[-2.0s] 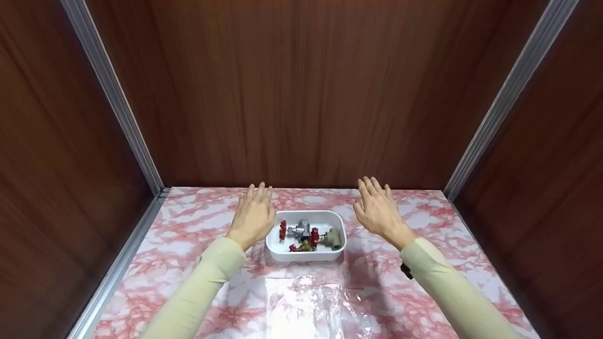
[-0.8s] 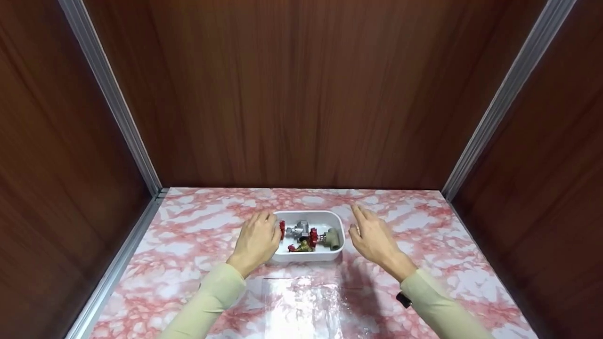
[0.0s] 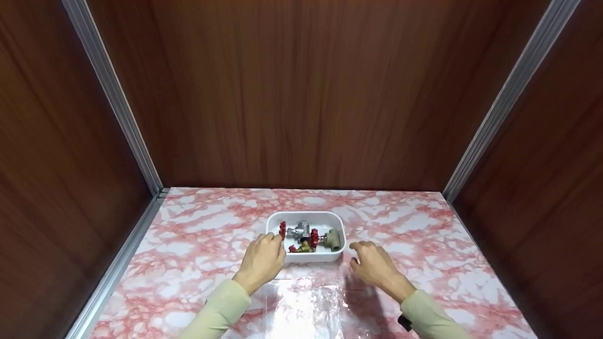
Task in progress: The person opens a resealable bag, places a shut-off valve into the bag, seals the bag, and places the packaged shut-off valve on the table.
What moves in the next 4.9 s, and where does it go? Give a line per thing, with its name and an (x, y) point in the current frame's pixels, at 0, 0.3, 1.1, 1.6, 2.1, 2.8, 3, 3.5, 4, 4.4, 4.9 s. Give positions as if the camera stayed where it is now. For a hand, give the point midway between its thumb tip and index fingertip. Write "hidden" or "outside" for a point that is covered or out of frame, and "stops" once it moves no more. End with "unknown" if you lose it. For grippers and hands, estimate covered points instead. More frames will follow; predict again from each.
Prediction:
left hand: (287, 242) (289, 250) (295, 267) (297, 274) (300, 278) (302, 282) (302, 282) (311, 280) (322, 280) (329, 278) (331, 268)
right hand: (357, 249) (357, 267) (358, 288) (358, 289) (358, 287) (359, 288) (360, 287) (357, 286) (353, 278) (350, 273) (338, 281)

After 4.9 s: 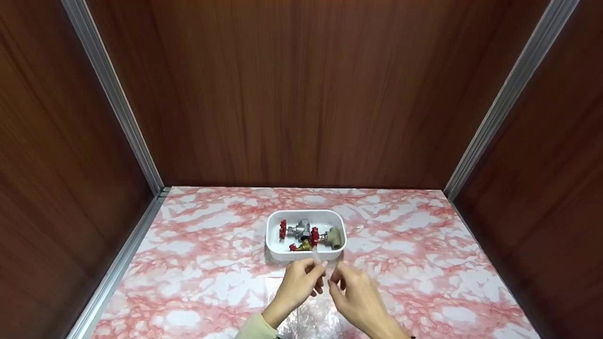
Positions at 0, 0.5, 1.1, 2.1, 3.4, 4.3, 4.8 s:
left hand: (331, 266) (328, 270) (332, 270) (331, 277) (330, 282) stops

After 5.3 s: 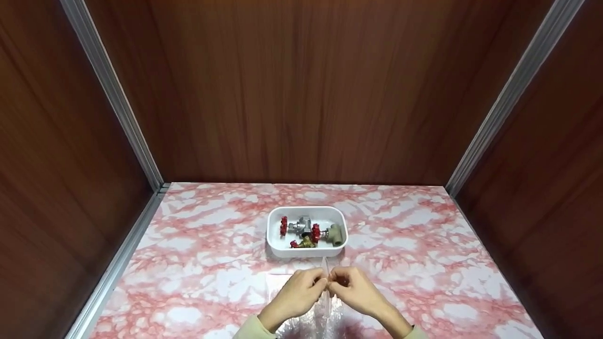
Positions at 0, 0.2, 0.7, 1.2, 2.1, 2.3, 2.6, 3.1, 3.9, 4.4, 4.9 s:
left hand: (332, 281) (334, 282) (333, 281) (333, 280) (332, 279) (329, 278) (326, 276) (324, 276) (326, 272) (319, 271) (343, 272)
right hand: (333, 285) (333, 286) (335, 286) (336, 285) (334, 283) (333, 278) (335, 280) (337, 278) (339, 278) stops

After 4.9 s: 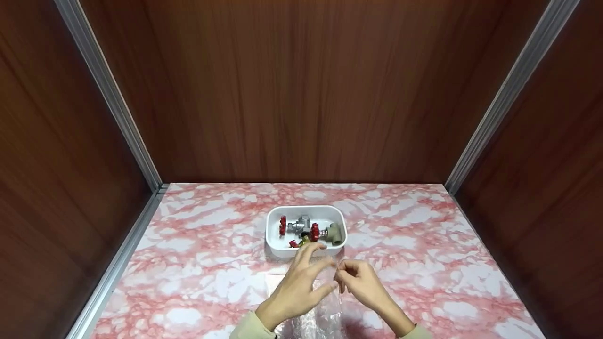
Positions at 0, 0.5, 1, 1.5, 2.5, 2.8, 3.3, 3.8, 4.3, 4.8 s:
clear resealable plastic bag: (321, 304) (321, 304) (320, 303) (320, 303) (321, 301) (322, 301) (321, 301) (320, 300) (315, 299) (307, 298)
left hand: (342, 271) (335, 287) (332, 282) (327, 282) (338, 267) (341, 269) (329, 269) (337, 270) (329, 266) (318, 264)
right hand: (341, 274) (340, 274) (340, 282) (348, 279) (345, 276) (343, 278) (349, 274) (343, 275) (342, 245) (329, 227)

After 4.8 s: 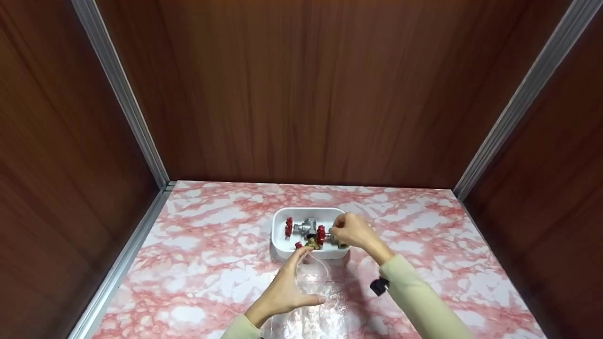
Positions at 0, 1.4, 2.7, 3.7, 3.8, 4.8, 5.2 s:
right hand: (336, 230) (322, 241) (321, 240) (319, 237) (319, 236) (312, 237) (318, 229)

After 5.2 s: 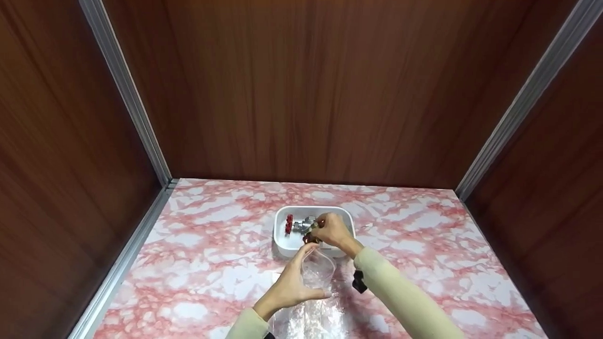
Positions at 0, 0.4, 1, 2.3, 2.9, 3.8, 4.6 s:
brass shut-off valve with red handwheel: (314, 231) (320, 230) (326, 226) (326, 251) (323, 261) (320, 273) (320, 283)
right hand: (320, 228) (324, 223) (331, 219) (328, 243) (326, 254) (327, 268) (327, 271)

